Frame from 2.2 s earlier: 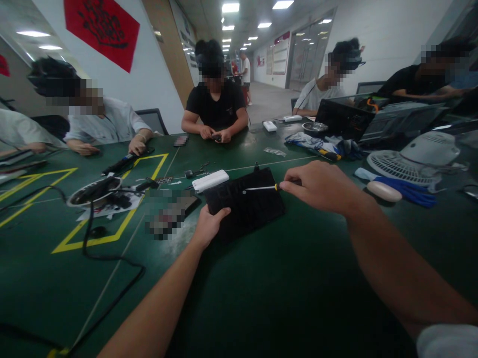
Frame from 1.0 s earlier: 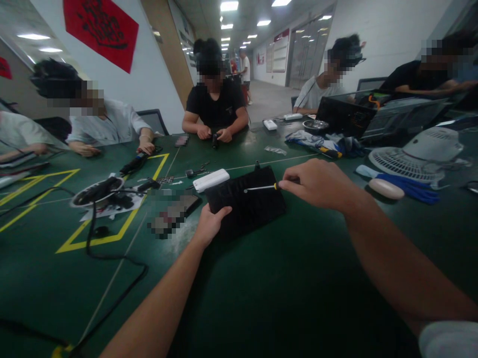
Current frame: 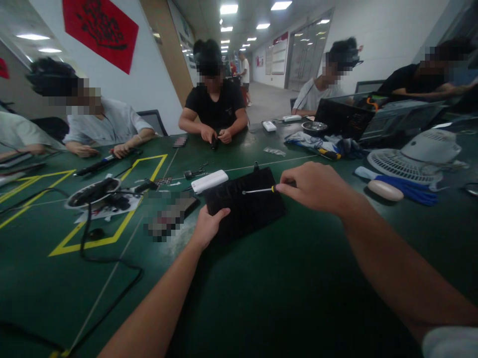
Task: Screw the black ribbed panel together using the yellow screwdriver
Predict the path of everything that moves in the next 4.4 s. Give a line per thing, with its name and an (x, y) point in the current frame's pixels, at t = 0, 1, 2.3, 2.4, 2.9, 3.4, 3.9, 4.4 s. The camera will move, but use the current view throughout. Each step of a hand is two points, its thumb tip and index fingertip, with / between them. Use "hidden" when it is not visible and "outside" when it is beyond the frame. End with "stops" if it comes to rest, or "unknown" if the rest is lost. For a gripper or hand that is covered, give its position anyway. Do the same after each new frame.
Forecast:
black ribbed plastic panel: (244, 204) (244, 203) (241, 201) (242, 202) (241, 199) (239, 198) (234, 196) (234, 195)
yellow and black screwdriver: (274, 188) (273, 190) (271, 186) (273, 186) (269, 184) (267, 183) (261, 180) (262, 176)
left hand: (231, 209)/(225, 204) (230, 209)/(224, 205) (232, 213)/(226, 204) (233, 215)/(229, 205) (237, 215)/(230, 215) (236, 214)/(230, 215) (232, 212)/(228, 214) (232, 211)/(227, 212)
right hand: (279, 185)/(285, 190) (276, 188)/(279, 191) (282, 189)/(275, 185) (281, 188)/(276, 184) (276, 184)/(275, 183) (272, 185)/(271, 182) (263, 177)/(267, 180) (271, 179)/(270, 173)

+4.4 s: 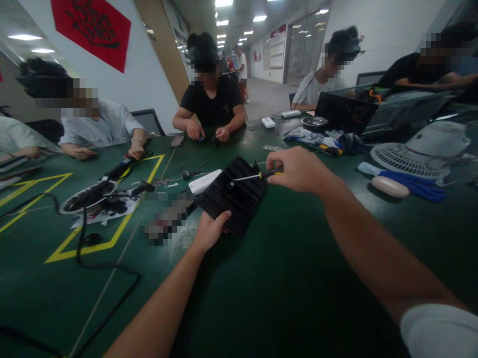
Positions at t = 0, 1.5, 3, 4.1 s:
right hand: (271, 179)/(269, 172) (263, 177)/(266, 175) (261, 176)/(265, 174) (264, 180)/(264, 172)

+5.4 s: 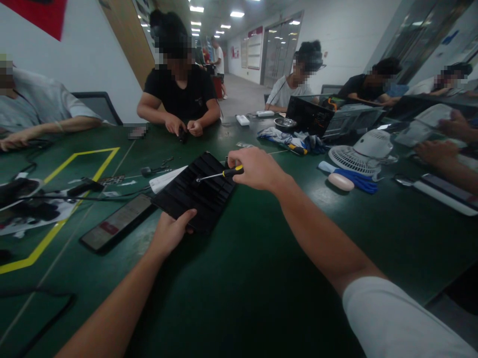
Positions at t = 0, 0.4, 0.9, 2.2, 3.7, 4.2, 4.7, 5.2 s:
right hand: (238, 176)/(231, 171) (234, 175)/(231, 170) (228, 172)/(233, 172) (235, 171)/(228, 169) (229, 175)/(229, 176) (234, 177)/(228, 173) (232, 175)/(229, 172) (230, 177)/(232, 176)

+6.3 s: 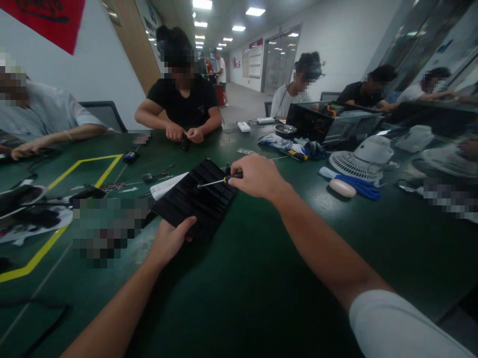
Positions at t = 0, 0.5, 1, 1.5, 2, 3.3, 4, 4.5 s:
yellow and black screwdriver: (226, 180) (226, 177) (227, 178) (227, 179) (228, 178) (230, 178) (240, 164) (236, 171)
right hand: (232, 178)/(233, 177) (230, 176)/(233, 178) (239, 181)/(231, 176) (236, 182)/(232, 175) (233, 181)/(232, 176) (242, 181)/(237, 173) (250, 171)/(248, 162) (247, 176)/(243, 167)

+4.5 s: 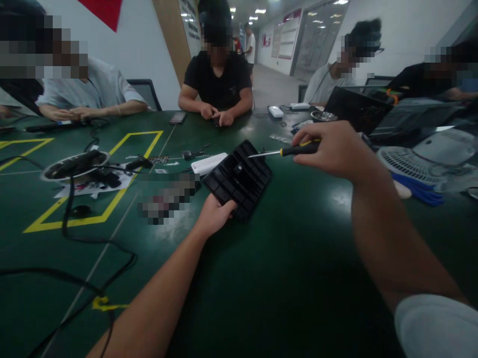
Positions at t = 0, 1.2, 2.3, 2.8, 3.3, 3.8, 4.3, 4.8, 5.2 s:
yellow and black screwdriver: (284, 152) (270, 158) stops
right hand: (297, 158)/(292, 149) (286, 161)/(277, 156) (281, 166)/(276, 160) (276, 163)/(278, 160) (281, 163)/(278, 157) (276, 162)/(278, 159) (281, 165)/(278, 159) (275, 162)/(274, 159) (280, 164)/(274, 159)

